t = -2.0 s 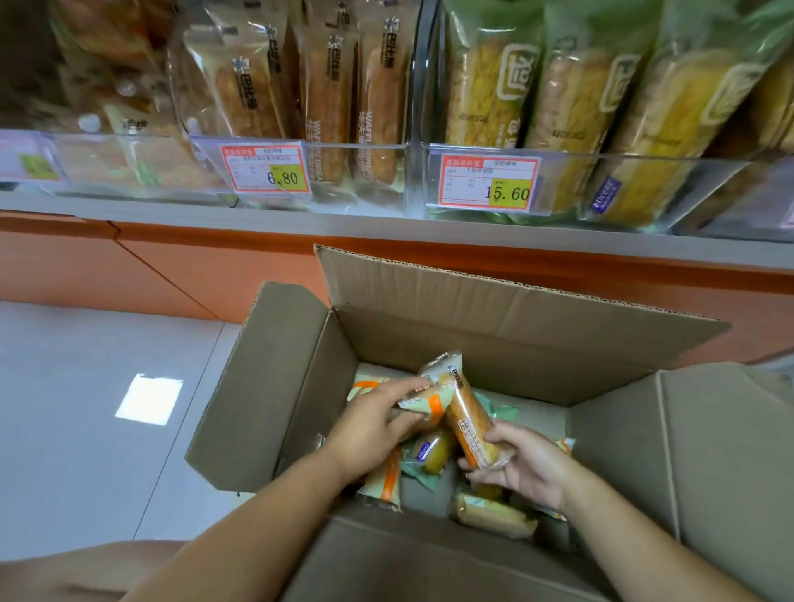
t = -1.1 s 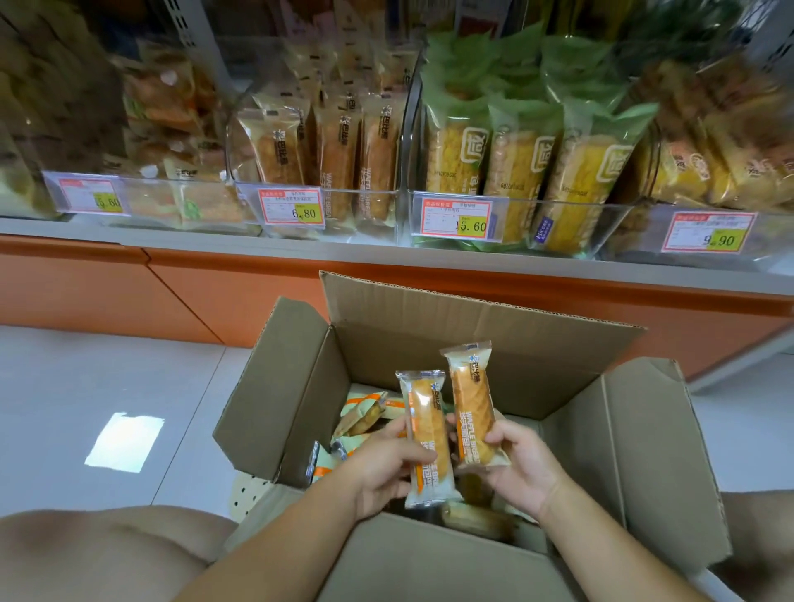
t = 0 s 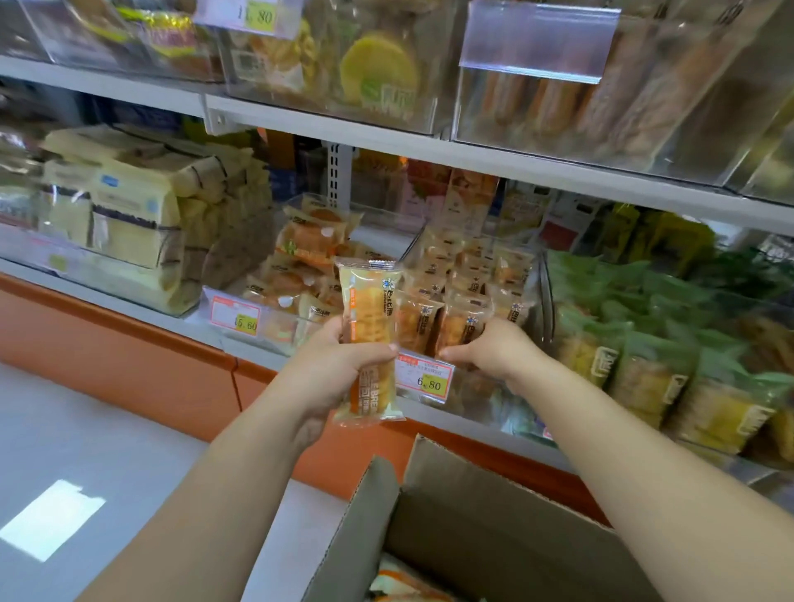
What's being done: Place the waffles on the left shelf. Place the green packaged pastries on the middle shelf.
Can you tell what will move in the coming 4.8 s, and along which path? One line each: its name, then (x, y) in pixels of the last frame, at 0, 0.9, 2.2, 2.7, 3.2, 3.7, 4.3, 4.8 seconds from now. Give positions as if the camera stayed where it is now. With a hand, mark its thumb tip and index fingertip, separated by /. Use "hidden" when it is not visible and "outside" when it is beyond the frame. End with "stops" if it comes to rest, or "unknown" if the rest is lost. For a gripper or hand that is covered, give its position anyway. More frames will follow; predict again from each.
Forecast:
wrapped waffle with orange stripe: (506, 320) (497, 361) (497, 361) (497, 361) (497, 361) (497, 361) (497, 361) hidden
wrapped waffle with orange stripe: (368, 341) (465, 339) (448, 337) stops
green packaged pastry: outside outside outside outside outside outside (755, 579) (653, 352)
green packaged pastry: outside outside outside outside outside outside (612, 519) (541, 368)
left hand: (398, 349)/(388, 330) (490, 341)/(483, 316) (481, 528)/(498, 509) outside outside outside (612, 560)/(588, 471) (536, 395)/(525, 348)
right hand: (437, 357)/(462, 342) (479, 309)/(478, 279) (569, 515)/(560, 496) outside outside outside (738, 591)/(705, 506) (602, 357)/(636, 339)

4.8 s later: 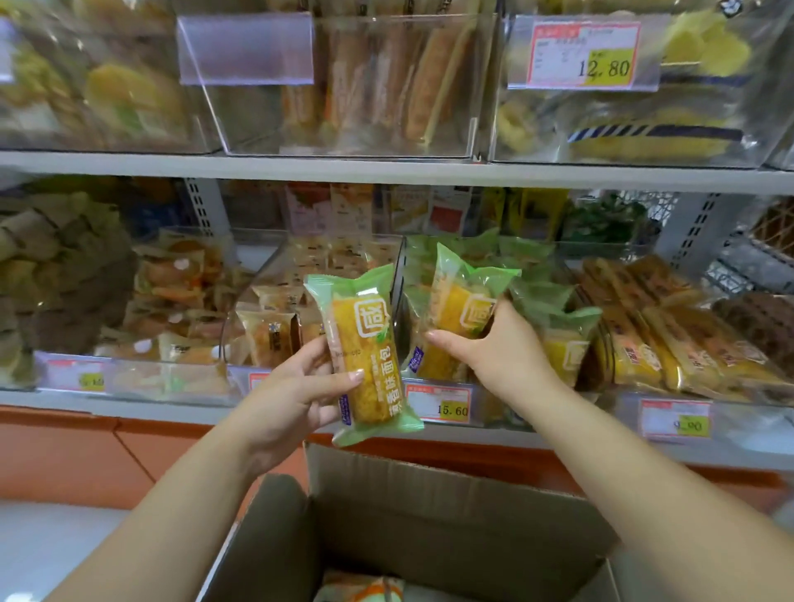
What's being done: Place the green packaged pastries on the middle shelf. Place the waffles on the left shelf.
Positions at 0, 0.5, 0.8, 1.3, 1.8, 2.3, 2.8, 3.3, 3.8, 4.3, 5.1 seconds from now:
green packaged pastry: (458, 318) (445, 324) (437, 335) (435, 353) (430, 354) (431, 356) (425, 359) stops
green packaged pastry: (363, 356) (373, 357) (374, 366) (361, 362) (367, 364) (373, 368) (532, 302) (507, 335) (501, 343) (496, 356) (492, 364)
left hand: (362, 384)/(363, 339) (372, 377)/(377, 344) (369, 383)/(382, 354) (356, 376)/(372, 350) (368, 377)/(376, 350) (371, 388)/(381, 348) (451, 327)/(444, 277) (472, 295)/(477, 284) (466, 288)/(488, 278) (487, 289)/(484, 288) (475, 257)/(474, 245)
right hand: (426, 331)/(462, 306) (414, 360)/(440, 315) (408, 369)/(437, 320) (416, 372)/(433, 373) (407, 372)/(433, 384) (439, 359)/(451, 326) (526, 320)/(521, 291) (499, 360)/(514, 326) (486, 343)/(510, 349) (477, 365)/(522, 379) (493, 377)/(525, 371)

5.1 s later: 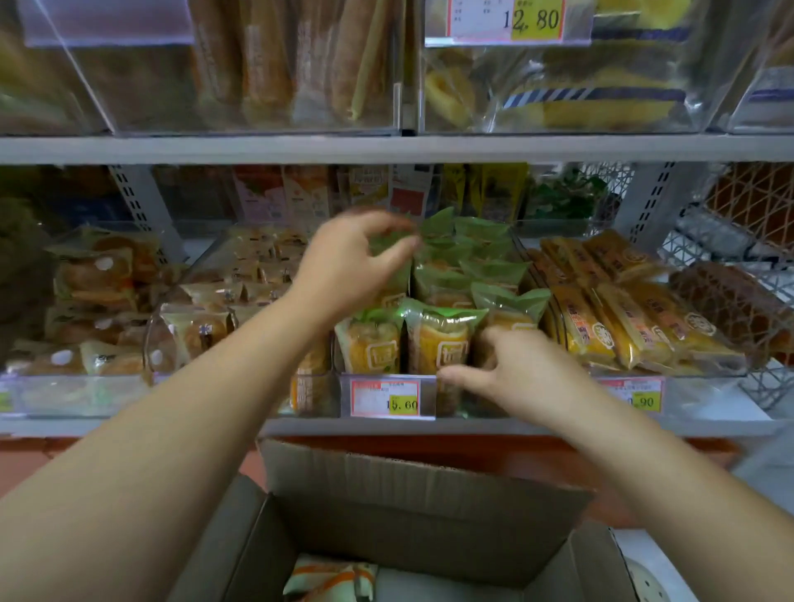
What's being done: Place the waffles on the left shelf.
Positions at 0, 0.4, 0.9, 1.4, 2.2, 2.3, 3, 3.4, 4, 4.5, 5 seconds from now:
wrapped waffle with orange stripe: hidden outside outside outside (362, 597) (378, 596) outside outside (373, 581) (227, 335) (178, 325)
wrapped waffle with orange stripe: hidden outside outside outside outside outside outside outside outside (98, 422) (77, 390)
left hand: (413, 237)/(413, 224) outside/(345, 583) outside outside outside/(303, 598) outside/(302, 589) (342, 581)/(352, 583) (333, 574)/(343, 574) (310, 546)/(311, 544) (133, 364)/(153, 360) (116, 345)/(127, 343)
right hand: (439, 365)/(476, 355) outside outside outside outside outside outside outside (406, 574)/(396, 552) (288, 321)/(292, 262) (194, 298)/(191, 246)

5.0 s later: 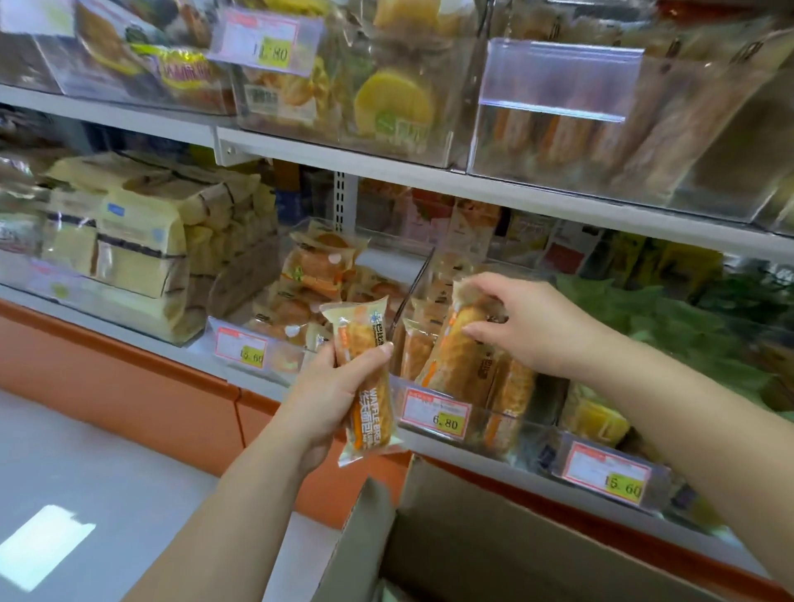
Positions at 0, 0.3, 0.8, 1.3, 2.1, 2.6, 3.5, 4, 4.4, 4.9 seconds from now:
wrapped waffle with orange stripe: (454, 348) (439, 354) (412, 355) (416, 351) (417, 357) stops
wrapped waffle with orange stripe: (365, 380) (363, 379) (363, 383) (362, 384) (493, 314) (464, 381) stops
left hand: (393, 348)/(384, 345) (385, 344)/(381, 344) (387, 350)/(383, 347) (386, 354)/(382, 351) (453, 316)/(434, 285) (427, 334)/(427, 311) (455, 366)/(430, 315) outside outside outside
right hand: (461, 325)/(458, 276) (442, 338)/(440, 293) (405, 359)/(398, 318) (412, 347)/(413, 314) (518, 291)/(535, 265) (454, 368)/(476, 348) (544, 352)/(538, 313) outside outside outside

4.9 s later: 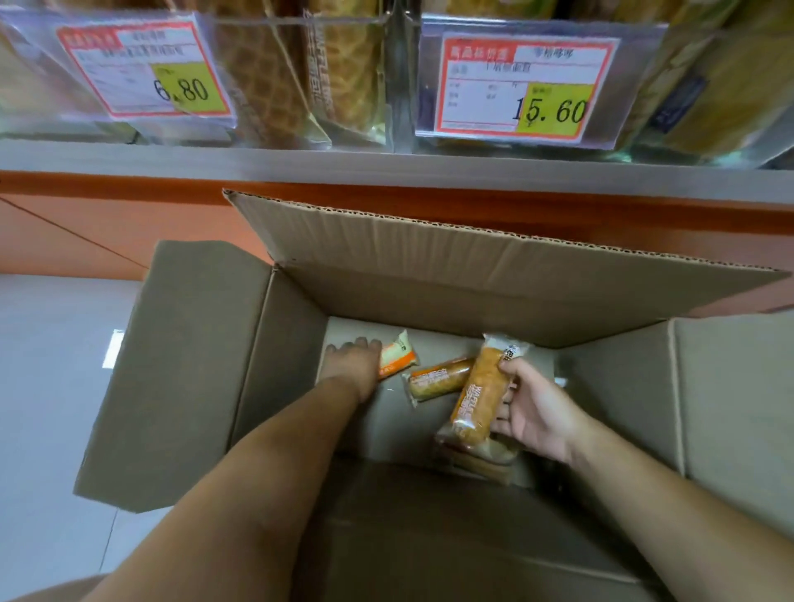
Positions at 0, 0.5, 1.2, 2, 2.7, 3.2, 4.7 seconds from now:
wrapped waffle with orange stripe: (481, 395) (479, 404) (463, 409) outside outside outside outside
wrapped waffle with orange stripe: (382, 360) (394, 377) (284, 294) (159, 196) (183, 198) (243, 163) outside
left hand: (374, 368)/(375, 345) (413, 359)/(423, 375) (316, 340)/(278, 228) (129, 227)/(98, 101) (129, 240)/(88, 49) (146, 242)/(96, 25) outside
right hand: (497, 367)/(479, 380) (468, 364)/(443, 369) (450, 301)/(456, 214) outside outside (215, 200)/(111, 43) unknown

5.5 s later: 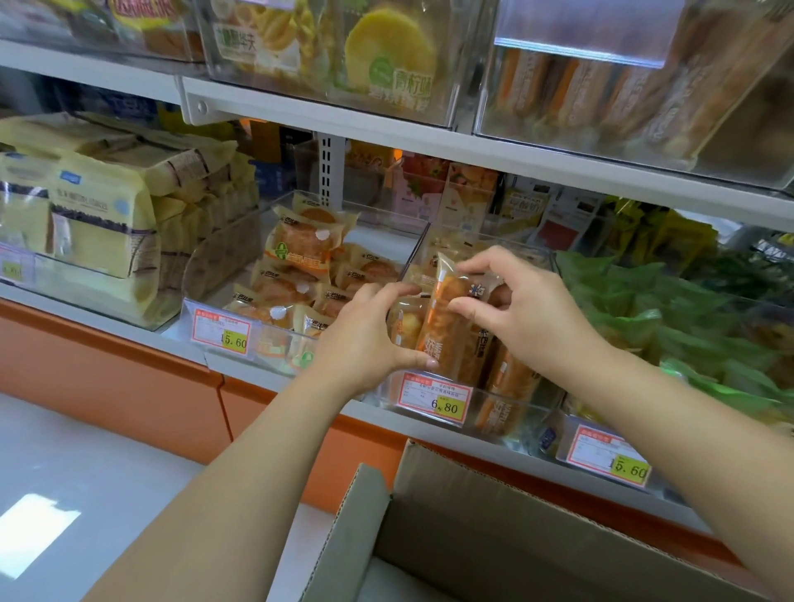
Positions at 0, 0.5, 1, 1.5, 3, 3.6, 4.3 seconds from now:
wrapped waffle with orange stripe: (447, 323) (439, 337) (436, 340) (419, 344) (417, 337) (417, 337) hidden
wrapped waffle with orange stripe: hidden hidden hidden hidden outside (546, 596) (513, 336)
left hand: (439, 363)/(418, 282) (411, 320)/(411, 282) (410, 300)/(414, 296) (407, 293)/(414, 283) outside outside/(519, 583) (449, 365)/(429, 296)
right hand: (451, 301)/(456, 268) (439, 324)/(446, 290) (430, 348)/(448, 307) (434, 340)/(426, 306) outside (572, 582)/(559, 540) (517, 309)/(523, 267)

